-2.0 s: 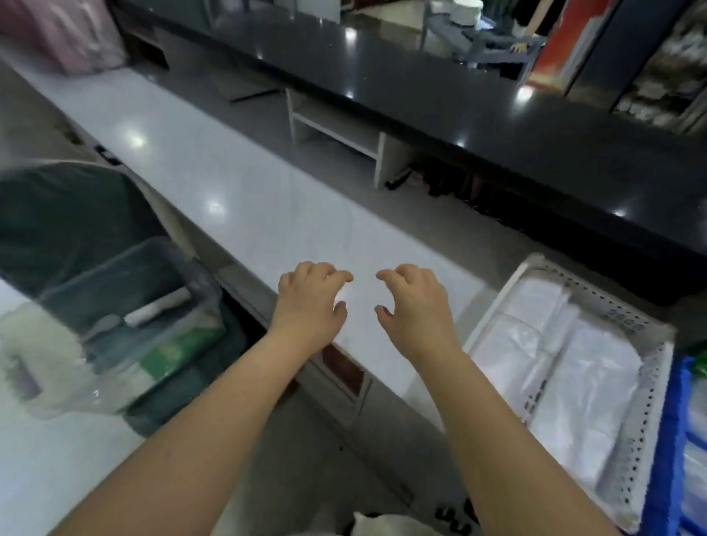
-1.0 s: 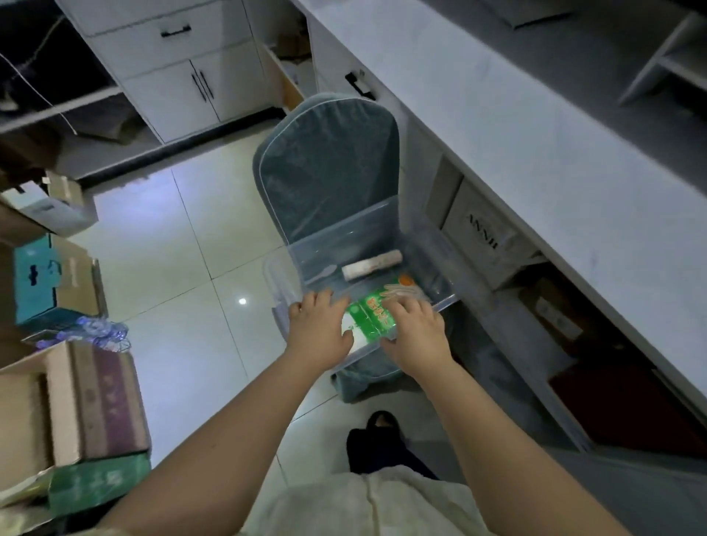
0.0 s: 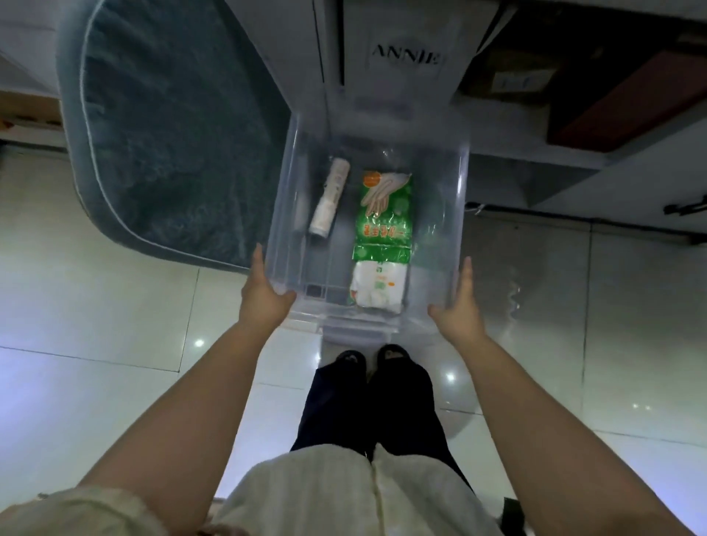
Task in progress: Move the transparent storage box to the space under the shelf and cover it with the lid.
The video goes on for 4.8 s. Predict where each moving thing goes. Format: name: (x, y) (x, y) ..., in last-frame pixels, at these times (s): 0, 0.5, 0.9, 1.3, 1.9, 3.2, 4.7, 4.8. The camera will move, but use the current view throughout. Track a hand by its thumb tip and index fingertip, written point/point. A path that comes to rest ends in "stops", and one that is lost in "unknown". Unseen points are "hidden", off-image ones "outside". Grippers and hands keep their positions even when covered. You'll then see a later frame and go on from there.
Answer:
transparent storage box: (368, 221) (406, 247) (693, 311) outside outside outside outside outside
left hand: (294, 292)/(261, 247) (310, 328)/(322, 267) (557, 343)/(591, 266) outside outside outside outside outside
right hand: (429, 308)/(465, 260) (483, 352)/(512, 304) outside outside outside outside outside outside

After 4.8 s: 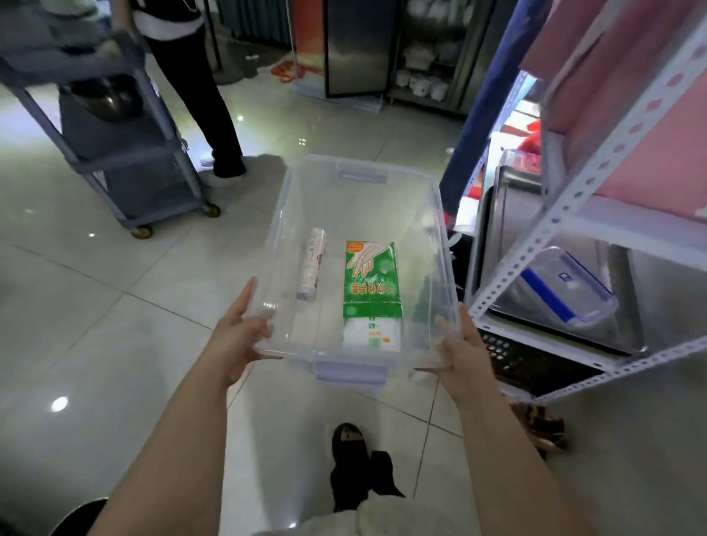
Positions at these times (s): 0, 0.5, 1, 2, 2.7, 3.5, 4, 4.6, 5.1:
transparent storage box: (356, 267) (346, 157) (386, 128) (416, 150) (457, 186) (456, 197) stops
left hand: (268, 331)/(258, 280) (282, 181)/(281, 149) (330, 120)/(345, 99) (391, 114)/(406, 117) (446, 152)/(459, 153) (456, 175)/(463, 176) (461, 215)/(469, 225) (453, 230)/(468, 237) (447, 203)/(468, 214)
right hand: (437, 339)/(449, 303) (392, 185)/(404, 176) (393, 165)/(414, 145) (389, 153)/(406, 165) (427, 192)/(444, 204) (426, 216)/(429, 221) (434, 243)/(435, 246) (445, 250)/(444, 249) (434, 240)/(438, 246)

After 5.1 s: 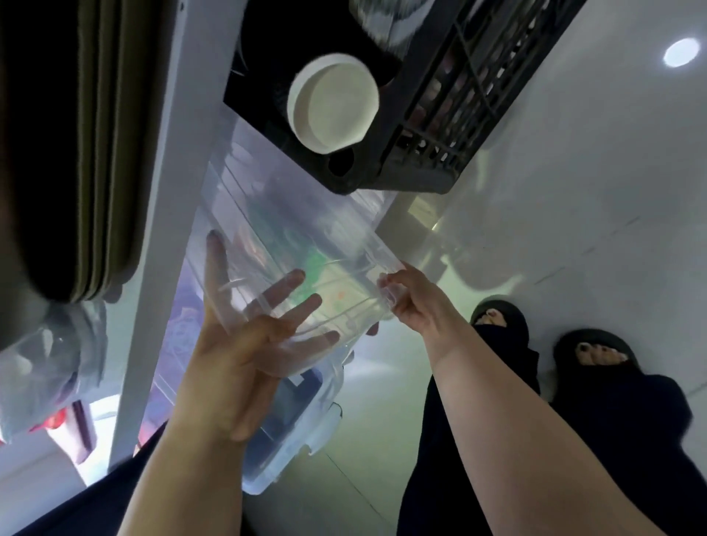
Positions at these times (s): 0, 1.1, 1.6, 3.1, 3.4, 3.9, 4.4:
transparent plastic lid: (298, 254) (309, 324) (265, 423) (209, 417) (177, 448) (218, 387) (205, 403)
left hand: (291, 330)/(233, 229) (306, 476)/(256, 418) outside/(216, 483) (225, 483)/(234, 484) (235, 502)/(210, 495) (285, 420)/(244, 398) (265, 436)/(237, 414)
right hand: (383, 280)/(379, 263) (500, 341)/(522, 296) (522, 446)/(509, 389) (330, 373)/(339, 358) (274, 421)/(266, 368) (299, 390)/(248, 378) (285, 410)/(252, 386)

